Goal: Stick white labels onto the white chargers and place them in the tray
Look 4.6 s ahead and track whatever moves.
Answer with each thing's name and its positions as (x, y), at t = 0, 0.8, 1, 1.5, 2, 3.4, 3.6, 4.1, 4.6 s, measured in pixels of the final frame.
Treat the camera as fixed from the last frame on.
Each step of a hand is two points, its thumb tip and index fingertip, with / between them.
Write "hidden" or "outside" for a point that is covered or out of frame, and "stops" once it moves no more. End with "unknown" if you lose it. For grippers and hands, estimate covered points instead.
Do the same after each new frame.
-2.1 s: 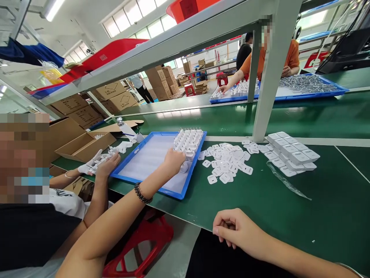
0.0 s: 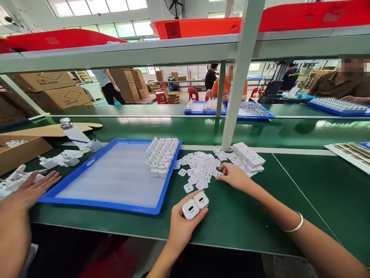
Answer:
pair of white chargers: (195, 205) (197, 211) (199, 212) (200, 214) (200, 213) (199, 214) (200, 214) (201, 212) (196, 210)
white square label: hidden (215, 187) (212, 196) (208, 205) (208, 206) (206, 208) (208, 207) (208, 206) (202, 202)
white square label: hidden hidden hidden hidden hidden hidden hidden (217, 171) (216, 179)
left hand: (206, 207)/(202, 193) (207, 215)/(203, 196) (211, 217)/(204, 198) (211, 215)/(207, 198) (211, 213)/(207, 200) (212, 224)/(207, 203) (213, 220)/(208, 201) (210, 216)/(206, 199) (202, 210)/(198, 196)
right hand: (217, 176)/(219, 172) (211, 188)/(213, 195) (209, 197)/(211, 196) (206, 205)/(206, 205) (205, 207)/(205, 204) (202, 217)/(211, 205) (202, 211)/(209, 202) (215, 173)/(220, 173) (213, 177)/(216, 181)

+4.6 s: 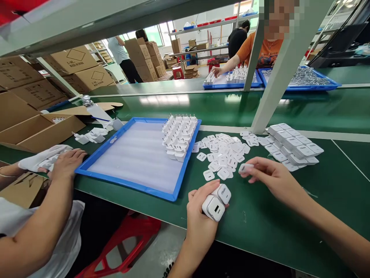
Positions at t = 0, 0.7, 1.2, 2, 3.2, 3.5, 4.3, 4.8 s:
pair of white chargers: (217, 202) (216, 202) (216, 203) (217, 202) (221, 205) (221, 204) (223, 210) (205, 197)
white square label: (224, 194) (220, 192) (220, 191) (222, 192) (227, 195) (228, 196) (230, 199) (212, 191)
white square label: (246, 169) (223, 211) (222, 211) (221, 210) (225, 212) (219, 209) (224, 217) (199, 203)
left hand: (225, 202)/(220, 187) (216, 202)/(217, 187) (216, 201)/(217, 187) (217, 200)/(219, 187) (220, 203)/(226, 190) (224, 202)/(226, 189) (227, 205)/(231, 194) (212, 197)/(208, 180)
right hand: (243, 167)/(244, 171) (224, 207)/(232, 219) (223, 207)/(234, 219) (220, 209)/(232, 219) (219, 211)/(238, 222) (217, 210)/(241, 227) (218, 209)/(230, 236) (220, 221)/(216, 222)

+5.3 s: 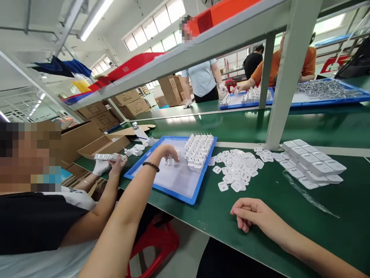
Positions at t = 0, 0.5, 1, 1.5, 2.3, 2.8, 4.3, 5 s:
pair of white chargers: (172, 158) (185, 157) hidden hidden hidden hidden hidden hidden
white charger: hidden hidden outside outside (228, 198) (228, 202) (236, 207) (231, 205)
white square label: hidden hidden hidden hidden (255, 159) (242, 193) (241, 211) (232, 211)
left hand: (184, 146)/(182, 147) (184, 144)/(182, 143) (181, 151)/(177, 146) (229, 215)/(232, 197) (237, 203)/(233, 190) (241, 213)/(234, 196) (245, 220)/(244, 203) (240, 221)/(240, 206)
right hand: (230, 207)/(233, 217) (231, 211)/(233, 217) (367, 158)/outside outside (250, 159)/(257, 167) (239, 193)/(248, 199) (237, 210)/(253, 218) (239, 188)/(245, 227)

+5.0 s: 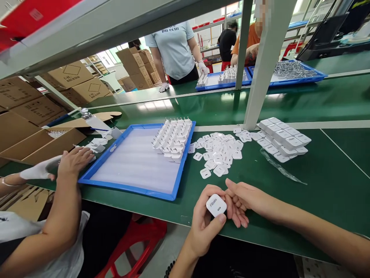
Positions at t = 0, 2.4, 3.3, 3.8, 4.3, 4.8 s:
white charger: hidden (273, 169) (213, 189) (221, 201) (222, 203) (223, 203)
white square label: hidden hidden (235, 163) (225, 200) (226, 202) (226, 202)
left hand: (226, 216)/(225, 198) (217, 200)/(207, 169) (220, 194)/(218, 181) (231, 211)/(230, 194) stops
right hand: (222, 178)/(231, 218) (277, 180)/(305, 188) (234, 163)/(241, 166) (226, 201)/(232, 203) (227, 204)/(235, 206) (226, 203)/(238, 205)

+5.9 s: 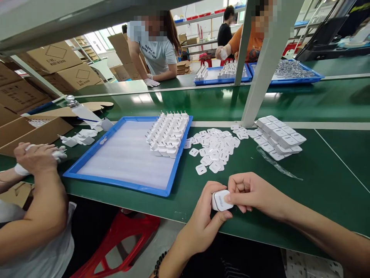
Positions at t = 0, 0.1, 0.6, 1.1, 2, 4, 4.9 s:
white charger: (220, 201) (220, 201) (215, 206) (205, 214) (136, 152) hidden hidden
white square label: (224, 200) (224, 200) (216, 206) (206, 212) hidden hidden hidden
white charger: hidden hidden hidden hidden hidden (360, 164) (204, 189)
left hand: (230, 210)/(230, 194) (230, 209)/(230, 194) (225, 214)/(225, 201) (213, 210)/(217, 212) (143, 153)/(137, 150) unknown
right hand: (221, 202)/(234, 202) (222, 203)/(236, 203) (223, 183)/(233, 208) (229, 163)/(236, 184) (224, 173)/(231, 190) (360, 166)/(357, 163) (227, 152)/(232, 154)

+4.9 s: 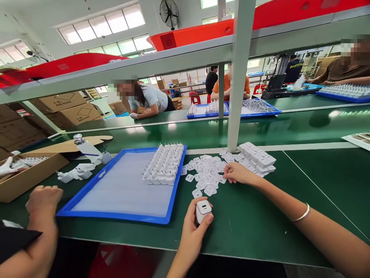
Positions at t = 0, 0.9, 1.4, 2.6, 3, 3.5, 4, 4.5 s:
white charger: (203, 211) (201, 216) (204, 213) (210, 219) (212, 219) (212, 221) (212, 220) (203, 228)
white square label: hidden (220, 197) (211, 210) (213, 216) (215, 217) (215, 219) (214, 219) (203, 227)
left hand: (211, 213)/(207, 201) (210, 219)/(204, 209) (212, 219)/(206, 203) (215, 227)/(213, 209) (217, 230)/(215, 209) (218, 231)/(216, 210) (218, 233)/(215, 210) (211, 227)/(211, 225)
right hand: (220, 176)/(224, 177) (218, 200)/(222, 202) (209, 205)/(216, 209) (210, 215)/(220, 215) (210, 214)/(221, 215) (212, 216)/(223, 206) (210, 213)/(221, 207) (211, 191)/(219, 205)

